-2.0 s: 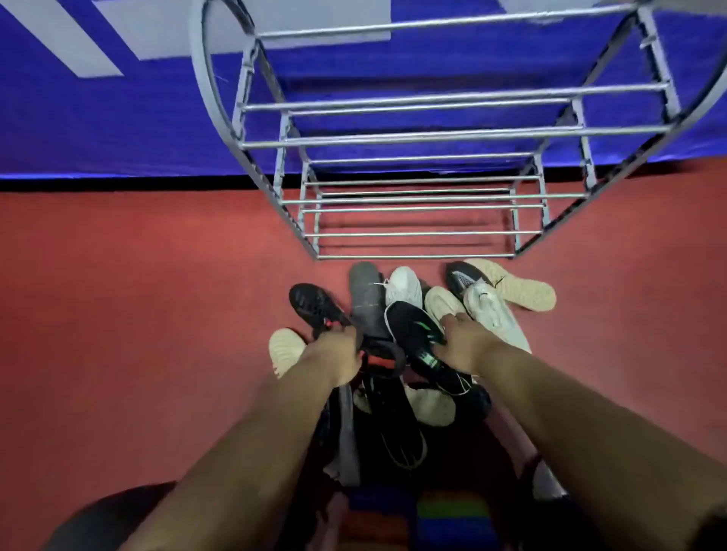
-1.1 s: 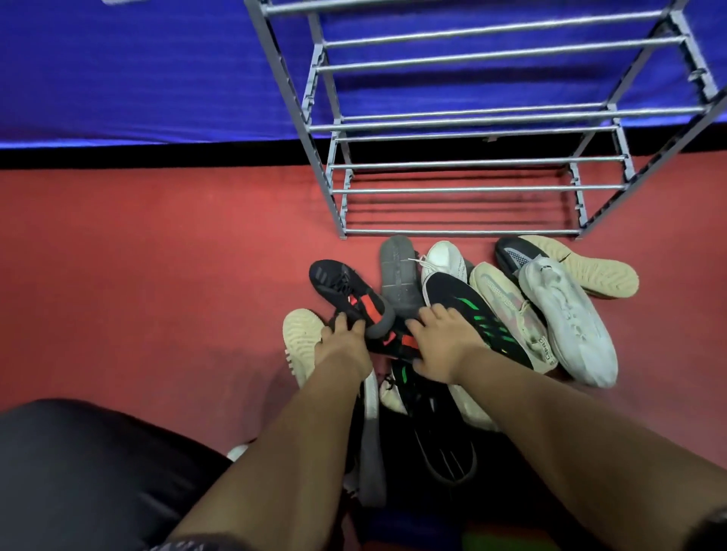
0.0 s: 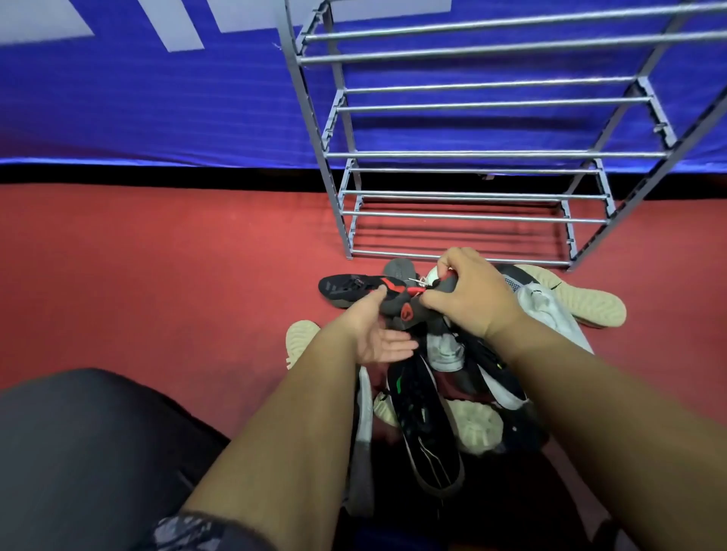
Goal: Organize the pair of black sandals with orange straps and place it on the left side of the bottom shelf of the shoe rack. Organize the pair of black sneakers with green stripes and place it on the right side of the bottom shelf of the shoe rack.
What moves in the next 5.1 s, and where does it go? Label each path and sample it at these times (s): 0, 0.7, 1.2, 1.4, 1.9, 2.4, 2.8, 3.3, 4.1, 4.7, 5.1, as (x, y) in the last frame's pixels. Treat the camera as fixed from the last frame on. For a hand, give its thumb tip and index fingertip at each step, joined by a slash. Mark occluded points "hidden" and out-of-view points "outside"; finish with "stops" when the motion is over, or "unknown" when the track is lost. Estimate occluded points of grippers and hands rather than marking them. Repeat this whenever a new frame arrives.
black sandal with orange straps: (361, 290) (361, 290) (370, 303) (366, 306) (358, 299) (387, 268) (434, 228) (423, 217) (415, 219) (416, 225) (416, 225)
black sandal with orange straps: (411, 307) (375, 364) (344, 321) (334, 316) (326, 310) (345, 277) (368, 241) (377, 211) (378, 216) (377, 224) (377, 224)
white knit sneaker with laces: (443, 324) (443, 324) (443, 324) (443, 324) (443, 324) (443, 324) (443, 324) (443, 324) (443, 324) (429, 299) (408, 309)
shoe with dark grey sole: (400, 275) (400, 275) (400, 275) (400, 275) (400, 275) (400, 275) (400, 275) (400, 275) (400, 275) (394, 279) (379, 311)
left hand: (393, 290)/(399, 323) (351, 322)/(352, 330) (327, 322)/(320, 313) (317, 318)/(317, 308) (361, 337)/(321, 339) (364, 300)/(344, 312) (385, 264)/(363, 266) (392, 231)/(374, 243) (388, 250)/(365, 225) (418, 310)/(372, 280) (384, 321)/(361, 314)
right hand: (425, 298)/(444, 281) (404, 298)/(410, 313) (398, 329)/(392, 309) (386, 334)/(376, 303) (372, 337)/(373, 300) (398, 289)/(406, 257) (432, 255)/(444, 237) (412, 237)/(430, 233) (407, 257)/(429, 228) (441, 290)/(437, 277) (417, 302)/(411, 298)

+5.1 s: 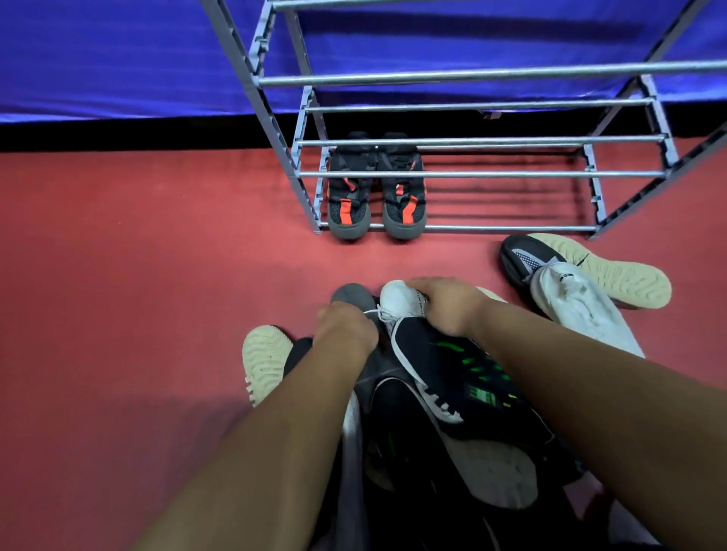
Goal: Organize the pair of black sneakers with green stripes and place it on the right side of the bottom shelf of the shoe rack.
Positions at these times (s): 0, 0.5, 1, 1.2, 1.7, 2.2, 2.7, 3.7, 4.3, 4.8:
black sneaker with green stripes: (466, 381) (455, 354) (393, 345) (389, 345) (421, 306) (434, 311) (436, 309) (460, 285) (559, 221) (570, 171)
black sneaker with green stripes: (423, 466) (423, 466) (423, 466) (423, 466) (423, 466) (428, 448) (379, 313) (356, 306) (449, 239) (499, 177)
white knit sneaker with laces: (404, 316) (440, 365) stops
black sneaker with grey pattern: (300, 357) (300, 357) (300, 357) (322, 423) (315, 467) stops
shoe with dark grey sole: (366, 335) (367, 353) stops
left hand: (370, 322)/(339, 313) (393, 306)/(398, 315) (337, 354)/(294, 365) (356, 396)/(297, 392) (394, 407)/(383, 396) (408, 393)/(380, 387) (350, 279)/(329, 291) (414, 345)/(336, 337) (490, 281)/(436, 267) (533, 209)/(487, 201)
right hand: (414, 302)/(404, 291) (439, 342)/(451, 331) (419, 395)/(435, 347) (415, 400)/(431, 348) (443, 360)/(462, 315) (463, 371)/(480, 314) (469, 372)/(479, 306) (481, 328)/(491, 317) (568, 257)/(580, 250) (573, 204)/(600, 202)

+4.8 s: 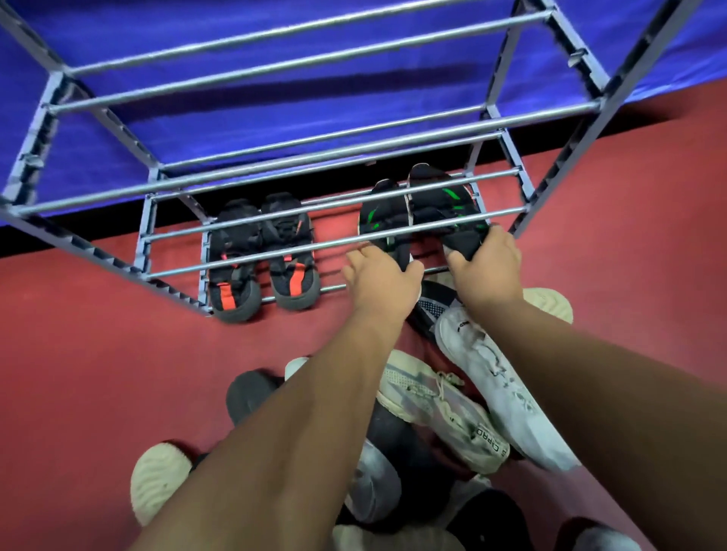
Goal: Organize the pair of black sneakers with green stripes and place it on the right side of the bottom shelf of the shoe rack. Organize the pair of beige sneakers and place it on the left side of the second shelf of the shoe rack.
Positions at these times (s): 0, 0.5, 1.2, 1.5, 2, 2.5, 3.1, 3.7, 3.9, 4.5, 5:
black sandal with orange straps: (291, 251) (291, 251) (291, 251) (291, 251) (291, 251) (291, 251) (291, 251) (290, 250) (284, 253) (281, 265) (281, 265)
black sneaker with green stripes: (386, 223) (402, 231) (401, 225) (399, 222) (397, 220) (400, 229) stops
beige sneaker: (441, 409) (441, 409) (441, 409) (441, 409) (441, 409) (441, 409) (441, 409) (427, 438) (430, 437) (415, 439) (394, 452)
white knit sneaker with laces: (358, 454) (358, 454) (358, 454) (358, 454) (358, 454) (358, 454) (358, 454) (358, 454) (358, 454) (337, 453) (332, 457)
white sneaker: (503, 386) (503, 386) (503, 386) (503, 386) (503, 386) (499, 395) (485, 409) (505, 393) stops
black sneaker with grey pattern: (432, 309) (432, 309) (432, 309) (432, 309) (432, 309) (431, 312) (418, 350) (421, 338) stops
left hand: (414, 260)/(372, 256) (429, 292)/(380, 258) (427, 287)/(397, 268) (421, 279)/(384, 260) (405, 276)/(383, 252) (403, 304)/(399, 286) (365, 339)/(377, 327) (313, 324)/(327, 281) (308, 330)/(319, 284) (321, 411)/(293, 380) (375, 479)/(333, 456)
right hand: (452, 247)/(480, 238) (441, 266)/(482, 238) (461, 271)/(483, 230) (462, 274)/(477, 234) (468, 263)/(475, 233) (458, 303)/(461, 295) (437, 332)/(442, 337) (371, 395)/(390, 371) (374, 431)/(389, 369) (371, 425)/(386, 363) (365, 417)/(400, 367)

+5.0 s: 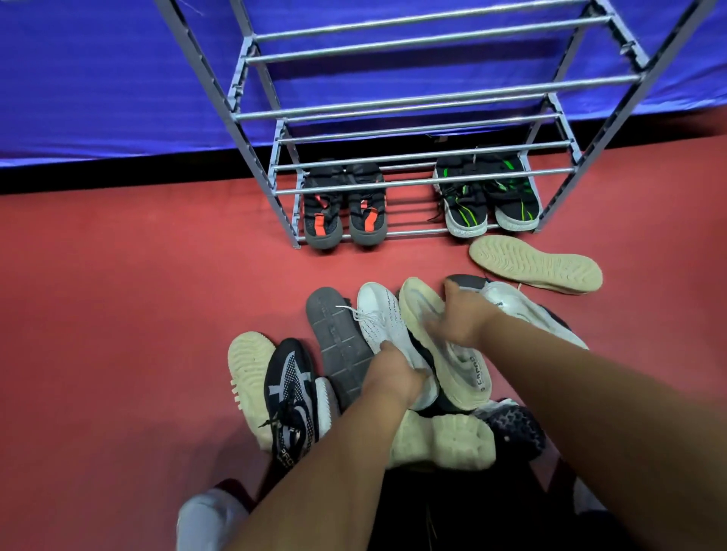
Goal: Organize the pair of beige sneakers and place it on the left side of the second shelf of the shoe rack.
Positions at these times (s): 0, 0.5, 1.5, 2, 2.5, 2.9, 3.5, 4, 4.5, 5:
beige sneaker: (445, 342) (443, 341) (430, 319) (430, 316) (429, 319) (424, 303) (416, 311) (397, 233) (374, 148) (363, 132)
beige sneaker: (432, 442) (432, 442) (420, 442) (399, 361) (348, 368) (349, 366) (359, 353) (333, 263) (302, 161) (303, 141)
left hand: (424, 369)/(389, 354) (403, 375)/(389, 366) (391, 455)/(390, 402) (361, 343)/(377, 336) (322, 359)/(315, 353) (389, 373)/(333, 374) (384, 381)/(326, 344) (354, 287)/(313, 285) (312, 183)/(282, 183) (315, 159)/(283, 159)
right hand: (424, 317)/(452, 293) (444, 389)/(446, 317) (429, 367)/(459, 330) (434, 352)/(461, 321) (420, 360)/(456, 322) (425, 336)/(450, 316) (417, 361)/(441, 322) (402, 281)/(419, 254) (372, 198)/(398, 169) (351, 168)/(378, 140)

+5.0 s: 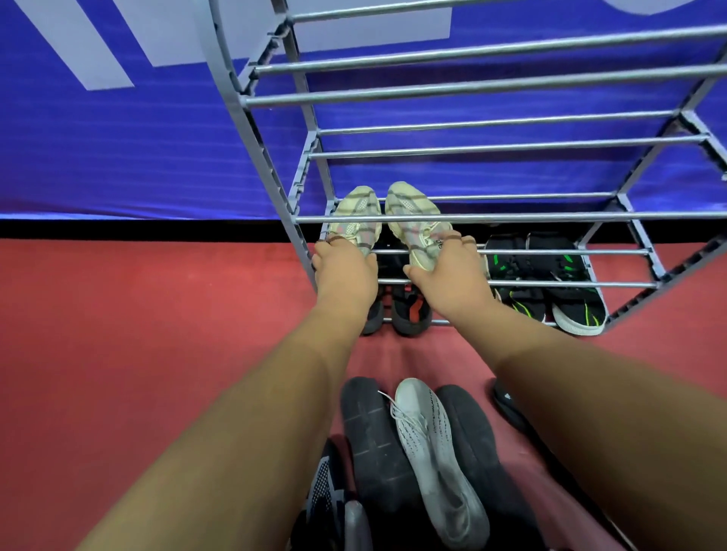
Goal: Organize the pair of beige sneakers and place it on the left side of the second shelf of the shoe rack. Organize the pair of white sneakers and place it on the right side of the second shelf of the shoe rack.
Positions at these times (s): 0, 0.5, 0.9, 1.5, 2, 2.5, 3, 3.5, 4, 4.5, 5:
beige sneaker: (419, 227) (411, 227) (403, 235) (399, 242) (397, 240) (396, 233) stops
white knit sneaker with laces: (441, 462) (441, 462) (441, 462) (441, 462) (441, 462) (441, 462) (441, 462) (433, 466) (433, 467) (450, 445) (440, 423)
black sneaker with grey pattern: (323, 500) (323, 500) (323, 500) (323, 500) (323, 500) (323, 500) (323, 500) (324, 550) (324, 492) (380, 466) (386, 478)
left hand: (367, 253)/(333, 248) (365, 247)/(327, 236) (358, 283)/(342, 245) (346, 330)/(340, 296) (347, 327)/(348, 292) (339, 326)/(344, 287) (337, 430)/(323, 428) (344, 512)/(288, 480) (358, 472)/(294, 433) (393, 430)/(338, 401) (362, 460)/(357, 451)
right hand: (406, 268)/(435, 238) (392, 269)/(420, 239) (387, 282)/(410, 242) (409, 317)/(406, 300) (389, 311)/(399, 273) (397, 288)/(407, 263) (406, 405)/(410, 384) (418, 474)/(428, 436) (439, 477)/(450, 439) (473, 446)/(468, 424) (474, 420)/(466, 401)

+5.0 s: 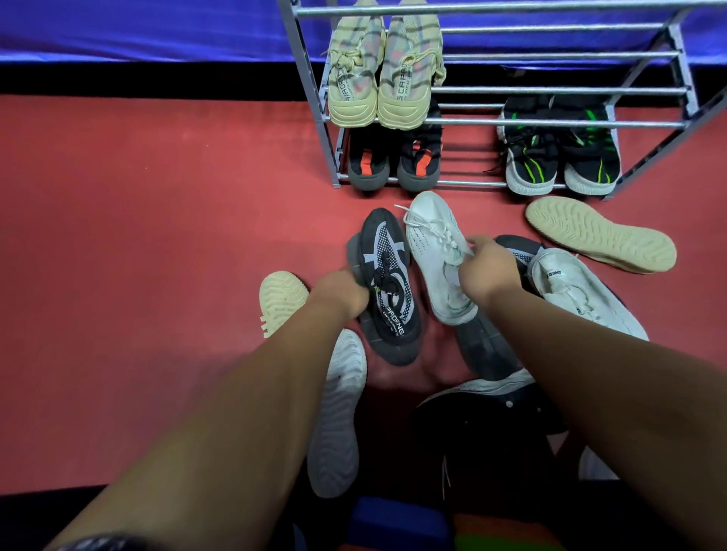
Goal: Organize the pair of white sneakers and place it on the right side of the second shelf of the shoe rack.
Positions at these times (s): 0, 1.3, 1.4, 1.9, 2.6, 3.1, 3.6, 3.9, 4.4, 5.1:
white knit sneaker with laces: (440, 258) (444, 264) (444, 264) (444, 264) (444, 264) (444, 264) (458, 261) (469, 262) (499, 267) (499, 267)
white sneaker: (336, 414) (355, 331) (357, 320) (394, 238) (467, 238) (523, 234) (546, 259) (558, 256) stops
white sneaker: (586, 299) (586, 299) (586, 299) (586, 299) (586, 299) (586, 299) (586, 299) (581, 321) (543, 239) (452, 234)
black sneaker with grey pattern: (387, 278) (387, 298) (387, 298) (387, 298) (393, 264) (379, 271) stops
left hand: (363, 291)/(358, 288) (346, 234)/(328, 252) (336, 213)/(319, 235) (344, 177)/(347, 206) (420, 312)/(374, 297) (421, 291)/(407, 267) (446, 309)/(438, 288) (438, 308)/(433, 291) (484, 250)/(478, 287) (405, 233)/(401, 216)
right hand: (472, 260)/(465, 248) (373, 317)/(398, 323) (368, 303)/(403, 316) (422, 303)/(438, 218) (449, 278)/(485, 259) (491, 263)/(525, 259) (520, 261)/(534, 251) (560, 296)/(575, 272) (587, 186)/(582, 156) (489, 264)/(508, 259)

